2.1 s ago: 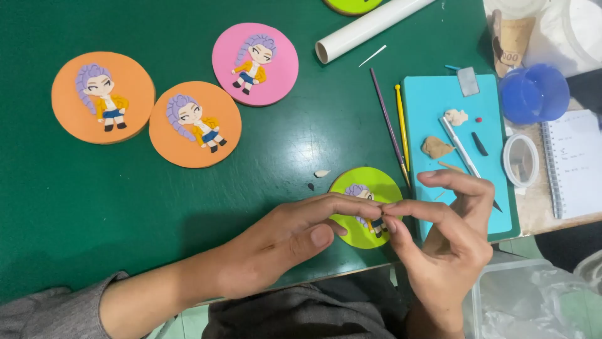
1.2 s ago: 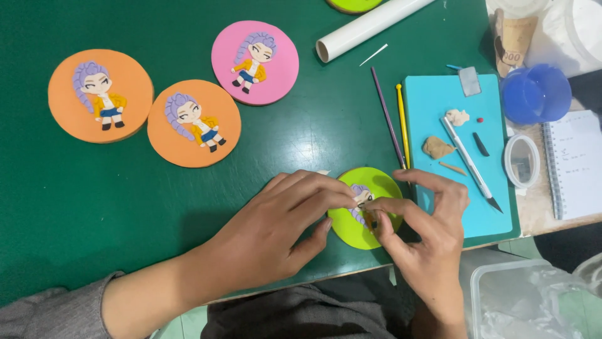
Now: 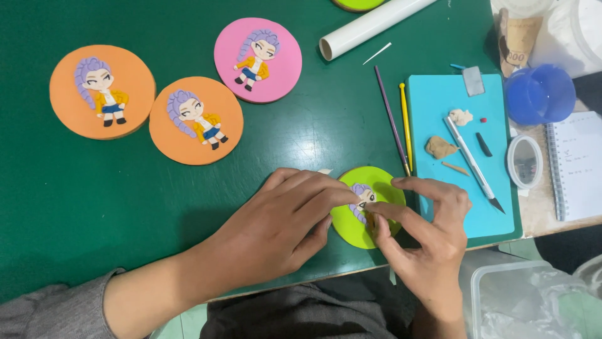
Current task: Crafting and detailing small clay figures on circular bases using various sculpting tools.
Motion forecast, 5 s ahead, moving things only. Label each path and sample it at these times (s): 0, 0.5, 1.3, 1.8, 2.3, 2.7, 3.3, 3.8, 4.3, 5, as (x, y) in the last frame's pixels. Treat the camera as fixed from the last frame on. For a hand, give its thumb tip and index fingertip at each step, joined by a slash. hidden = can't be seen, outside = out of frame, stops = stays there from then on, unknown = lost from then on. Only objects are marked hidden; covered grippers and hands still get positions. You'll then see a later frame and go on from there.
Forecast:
green disc with clay girl figure: (368, 207) (368, 207) (368, 207) (368, 207) (368, 207) (368, 207) (368, 207) (366, 212) (355, 217) (355, 217)
yellow sculpting tool: (406, 129) (406, 129) (406, 129) (406, 129) (406, 129) (406, 129) (406, 129) (397, 132) (475, 161) (419, 226)
left hand: (327, 219)/(360, 202) (327, 220)/(359, 201) (355, 251)/(374, 213) (350, 245)/(367, 210) (350, 242)/(363, 210) (347, 241)/(359, 213) (348, 255)/(364, 220) (350, 252)/(366, 191) (335, 256)/(353, 209) (346, 250)/(351, 213)
right hand: (376, 209)/(371, 207) (374, 207)/(367, 206) (410, 206)/(393, 204) (394, 213)/(382, 203) (390, 211)/(375, 200) (389, 213)/(374, 206) (423, 152)/(415, 144) (405, 147)/(407, 145) (444, 165)/(447, 167) (395, 226)/(402, 217)

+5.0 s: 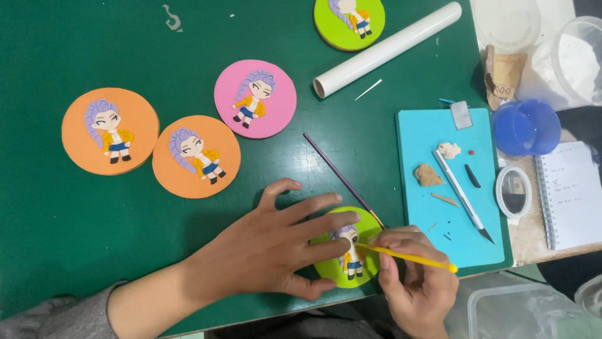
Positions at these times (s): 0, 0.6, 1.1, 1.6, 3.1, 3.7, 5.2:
yellow sculpting tool: (408, 257) (403, 255) (402, 265) (398, 265) (381, 181) stops
small white clay piece: (318, 203) (318, 203) (318, 203) (318, 203) (329, 221) (330, 223) (332, 226)
left hand: (338, 279)/(344, 244) (336, 284)/(328, 255) (336, 283)/(332, 252) (335, 282)/(336, 250) (328, 213)/(313, 217) (330, 217)/(316, 219) (330, 221)/(319, 221)
right hand: (386, 256)/(393, 247) (378, 255)/(387, 244) (374, 262)/(386, 252) (370, 261)/(382, 252) (355, 221)/(355, 223) (366, 223)/(367, 224) (364, 232)/(362, 233)

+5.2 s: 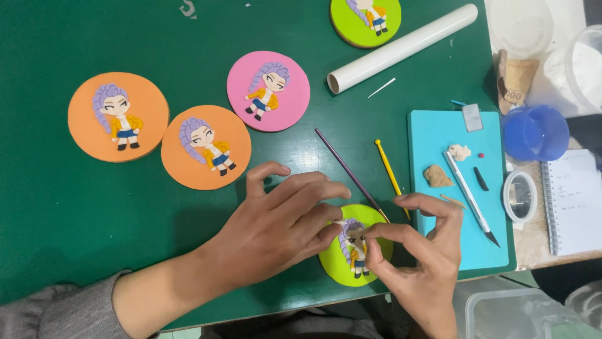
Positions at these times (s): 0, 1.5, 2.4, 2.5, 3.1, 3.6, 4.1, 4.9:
right hand: (371, 230)/(369, 231) (366, 240)/(366, 235) (369, 241)/(366, 239) (370, 239)/(367, 239) (376, 236)/(366, 237) (384, 243)/(366, 226) (390, 241)/(372, 227) (352, 229)/(356, 229)

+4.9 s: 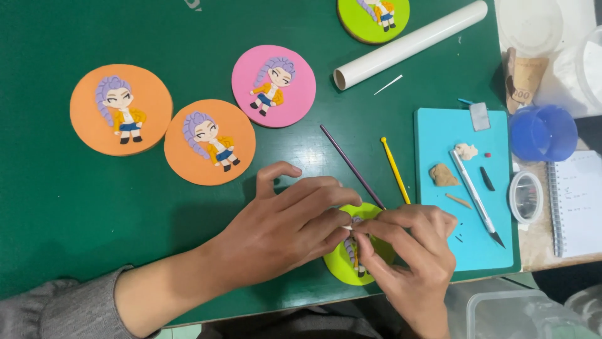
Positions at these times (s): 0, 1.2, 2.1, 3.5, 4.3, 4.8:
small white clay piece: (347, 227) (344, 223) (342, 193) stops
left hand: (346, 216)/(336, 225) (344, 214)/(329, 216) (341, 209)/(337, 206) (331, 190)/(339, 190) (320, 197)/(337, 199) (318, 197)/(337, 199)
right hand: (356, 227)/(360, 227) (366, 229)/(372, 236) (363, 223)/(367, 224) (361, 234)/(367, 235) (361, 237)/(363, 238) (360, 240)/(361, 239)

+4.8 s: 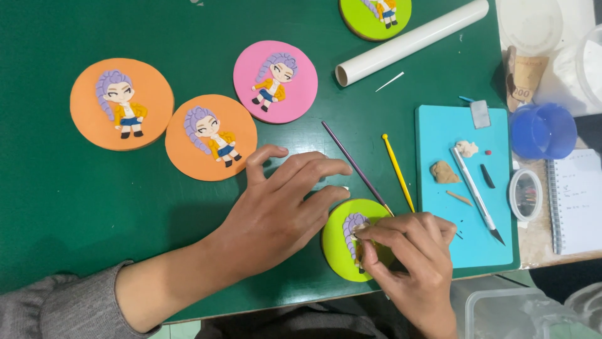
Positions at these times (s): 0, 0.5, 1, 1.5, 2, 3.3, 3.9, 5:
green disc with clay girl figure: (359, 240) (359, 240) (359, 240) (359, 240) (359, 240) (359, 241) (359, 245) (181, 7)
left hand: (320, 193)/(339, 195) (322, 195)/(338, 195) (321, 196)/(339, 194) (320, 197)/(339, 195) (320, 197)/(338, 195) (341, 270)/(370, 193) (338, 281)/(381, 206) (190, 69)/outside
right hand: (361, 236)/(362, 235) (374, 239)/(361, 232) (374, 240)/(363, 233) (383, 243)/(374, 226) (389, 240)/(382, 220) (397, 242)/(381, 229) (410, 247)/(419, 219) (432, 239)/(430, 220)

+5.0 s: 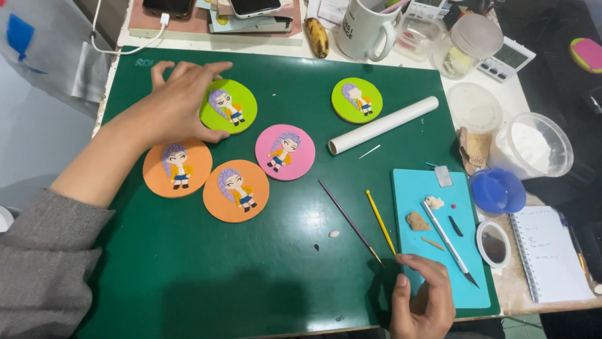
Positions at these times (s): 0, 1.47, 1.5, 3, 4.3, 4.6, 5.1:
green disc with faceless clay figure: (357, 100) (337, 296) (335, 307) (343, 289) (340, 286) stops
purple paintbrush: (351, 223) (347, 221) (348, 225) (520, 245) (424, 280) (418, 282) (416, 290)
left hand: (225, 141)/(228, 67) (315, 329)/(357, 253) outside/(357, 274) (320, 328)/(351, 255) (326, 321)/(351, 252) stops
right hand: (407, 272)/(405, 257) (365, 247)/(367, 245) (362, 248)/(367, 247) (489, 231)/(500, 235) (368, 282)/(386, 269) (364, 283)/(381, 272) (361, 289)/(377, 277)

